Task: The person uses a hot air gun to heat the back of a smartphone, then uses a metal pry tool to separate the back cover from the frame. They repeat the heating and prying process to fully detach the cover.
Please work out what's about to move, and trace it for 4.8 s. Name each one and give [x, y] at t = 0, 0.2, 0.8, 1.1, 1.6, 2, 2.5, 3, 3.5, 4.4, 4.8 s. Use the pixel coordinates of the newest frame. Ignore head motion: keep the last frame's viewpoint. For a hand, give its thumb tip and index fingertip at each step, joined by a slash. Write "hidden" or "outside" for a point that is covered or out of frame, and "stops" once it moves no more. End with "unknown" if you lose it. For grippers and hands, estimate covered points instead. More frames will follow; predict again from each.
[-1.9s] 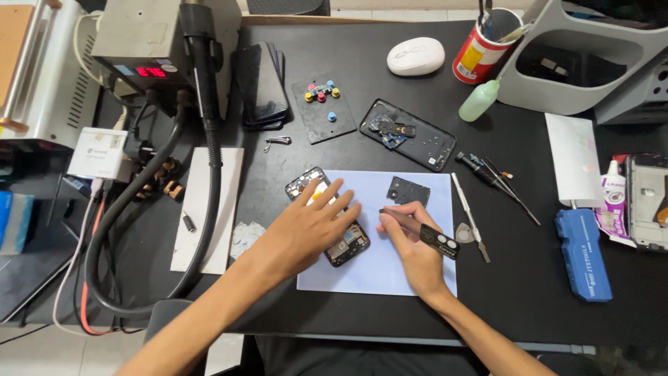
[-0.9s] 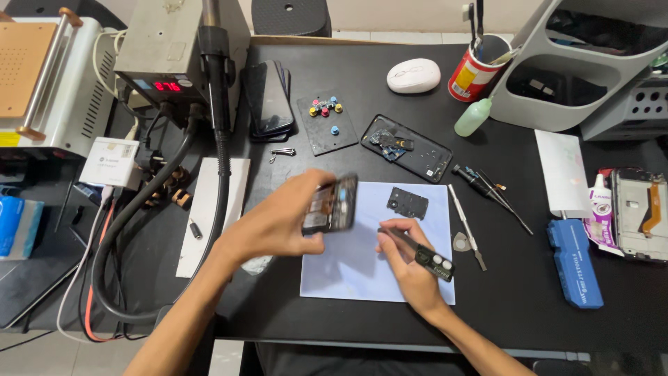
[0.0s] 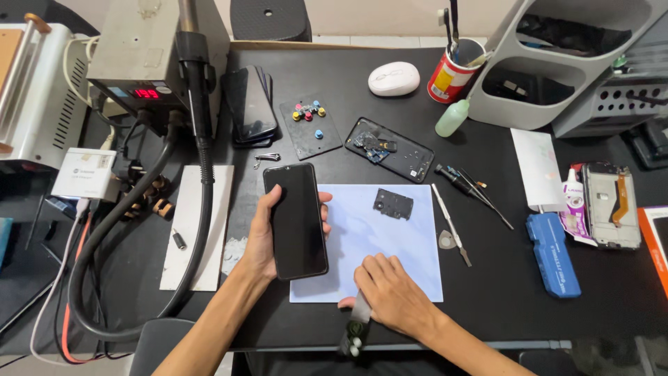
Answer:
black smartphone: [296, 220] [286, 217] [273, 221] [306, 254] [338, 292] [316, 263] [301, 229] [309, 236] [306, 242] [301, 278] [300, 271]
flat metal pry tool with black handle: [358, 322] [355, 322] [357, 290] [452, 265] [451, 272] [420, 271] [416, 265] [413, 263] [413, 278] [415, 277] [424, 251]
light blue work mat: [366, 242] [365, 240] [367, 213] stops
left hand: [275, 186]/[327, 198] [270, 180]/[321, 193] [268, 188]/[319, 199] [325, 232]/[344, 227] [327, 261]/[367, 226] [310, 243]/[347, 231] [323, 257]/[347, 237] [320, 245]/[347, 236] [327, 248]/[348, 242] [333, 253]/[349, 247] [327, 244]/[351, 248]
right hand: [342, 303]/[363, 283] [340, 315]/[364, 283] [342, 280]/[364, 248] [413, 244]/[401, 237] [400, 260]/[400, 246] [367, 251]/[368, 242] [369, 255]/[372, 247] [365, 253]/[366, 243] [364, 257]/[365, 246] [362, 256]/[364, 251] [370, 257]/[370, 249]

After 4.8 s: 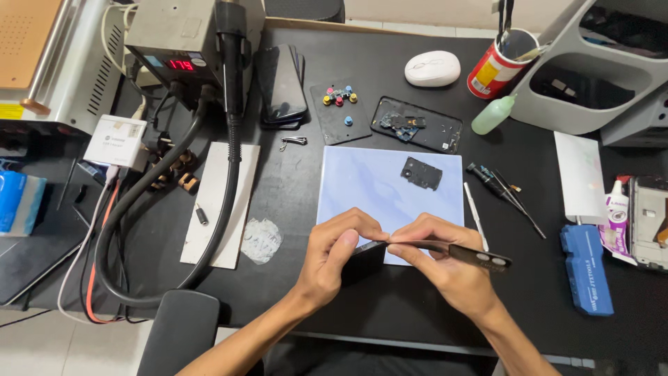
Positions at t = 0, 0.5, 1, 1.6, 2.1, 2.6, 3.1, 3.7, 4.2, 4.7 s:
black smartphone: [364, 262] [355, 265] [352, 272] [351, 258] [356, 260] [356, 264] [356, 262] [354, 259] [359, 265] [357, 264]
flat metal pry tool with black handle: [453, 251] [446, 247] [448, 253] [448, 266] [439, 274] [433, 280] [428, 283] [422, 280] [430, 267] [443, 276]
left hand: [355, 234]/[376, 241] [338, 228]/[374, 243] [324, 224]/[373, 251] [328, 214]/[366, 225] [344, 239]/[372, 236] [342, 243]/[369, 238] [343, 236]/[367, 237] [338, 232]/[362, 231] [354, 249]/[373, 241] [345, 243]/[368, 238]
right hand: [394, 252]/[395, 243] [391, 253]/[391, 248] [390, 261]/[391, 257] [393, 244]/[392, 237] [391, 253]/[396, 242] [386, 254]/[390, 243] [382, 251]/[384, 242] [380, 253]/[381, 247] [386, 264]/[391, 260] [396, 254]/[398, 246]

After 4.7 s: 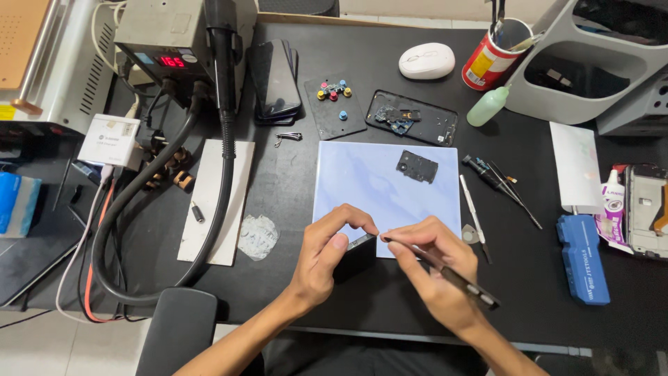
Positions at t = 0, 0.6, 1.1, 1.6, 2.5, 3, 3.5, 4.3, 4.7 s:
black smartphone: [356, 258] [355, 259] [356, 268] [341, 248] [354, 249] [349, 253] [346, 268] [336, 254] [335, 245]
flat metal pry tool with black handle: [443, 269] [429, 285] [433, 282] [417, 270] [433, 275] [427, 276] [425, 278] [366, 156] [366, 156]
left hand: [344, 237]/[367, 232] [346, 238]/[367, 234] [343, 237]/[365, 234] [335, 225]/[357, 223] [343, 240]/[364, 232] [340, 234]/[359, 234] [336, 237]/[356, 236] [293, 188]/[324, 199] [295, 195]/[320, 200]
right hand: [395, 249]/[397, 240] [384, 248]/[388, 238] [383, 251]/[384, 244] [379, 252]/[379, 245] [385, 249]/[386, 237] [378, 247]/[379, 241] [375, 248]/[375, 242] [357, 266]/[372, 216] [347, 282]/[363, 227]

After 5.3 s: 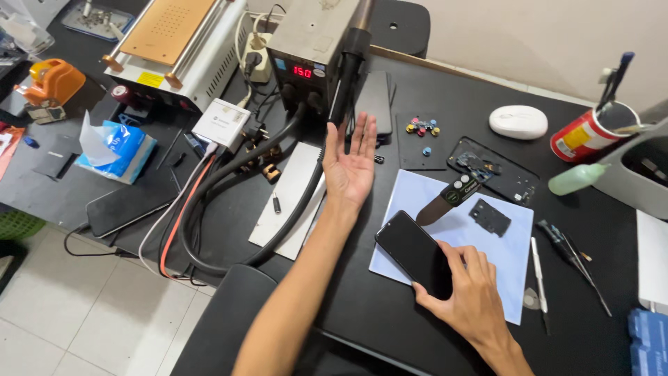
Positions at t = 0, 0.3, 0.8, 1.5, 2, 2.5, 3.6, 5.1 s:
black smartphone: [415, 254] [414, 243] [421, 238] [466, 250] [471, 256] [485, 260] stops
black hot air gun with hose: [349, 73] [348, 71] [380, 70] [404, 98] [379, 136] [451, 194] [433, 184] [438, 189]
left hand: [329, 125]/[346, 119] [328, 124]/[339, 116] [353, 103]/[361, 88] [363, 127]/[374, 91] [316, 80]/[357, 82] [500, 187]/[460, 209] [473, 171]/[445, 196] [476, 198]/[434, 210]
right hand: [419, 288]/[443, 243] [420, 286]/[442, 239] [423, 284]/[444, 237] [432, 286]/[456, 240] [455, 281]/[469, 242] [498, 254]/[498, 247] stops

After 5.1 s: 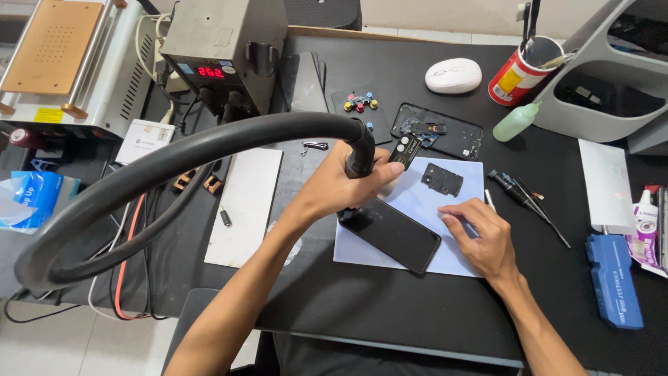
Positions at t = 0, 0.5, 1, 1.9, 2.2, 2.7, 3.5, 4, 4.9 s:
black hot air gun with hose: [359, 167] [359, 166] [345, 156] [357, 166] [368, 172] [377, 181] [386, 189] [376, 181] [359, 168]
left hand: [400, 168]/[363, 188] [400, 171]/[364, 189] [386, 141]/[359, 169] [403, 154]/[378, 181] [414, 166]/[388, 190] [426, 175]/[396, 198] [435, 184]/[404, 207] [426, 176]/[396, 199] [407, 159]/[379, 187]

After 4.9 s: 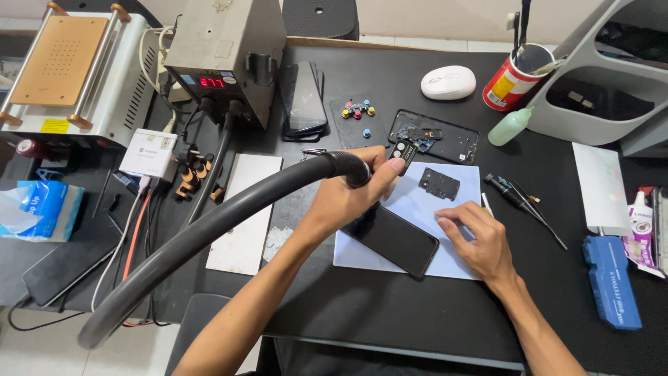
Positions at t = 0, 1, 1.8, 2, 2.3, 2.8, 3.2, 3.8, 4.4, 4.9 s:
left hand: [401, 163]/[375, 191] [389, 155]/[365, 182] [388, 154]/[361, 179] [388, 155]/[361, 180] [388, 156]/[359, 179] [391, 159]/[363, 184] [393, 161]/[361, 186] [395, 166]/[360, 189] stops

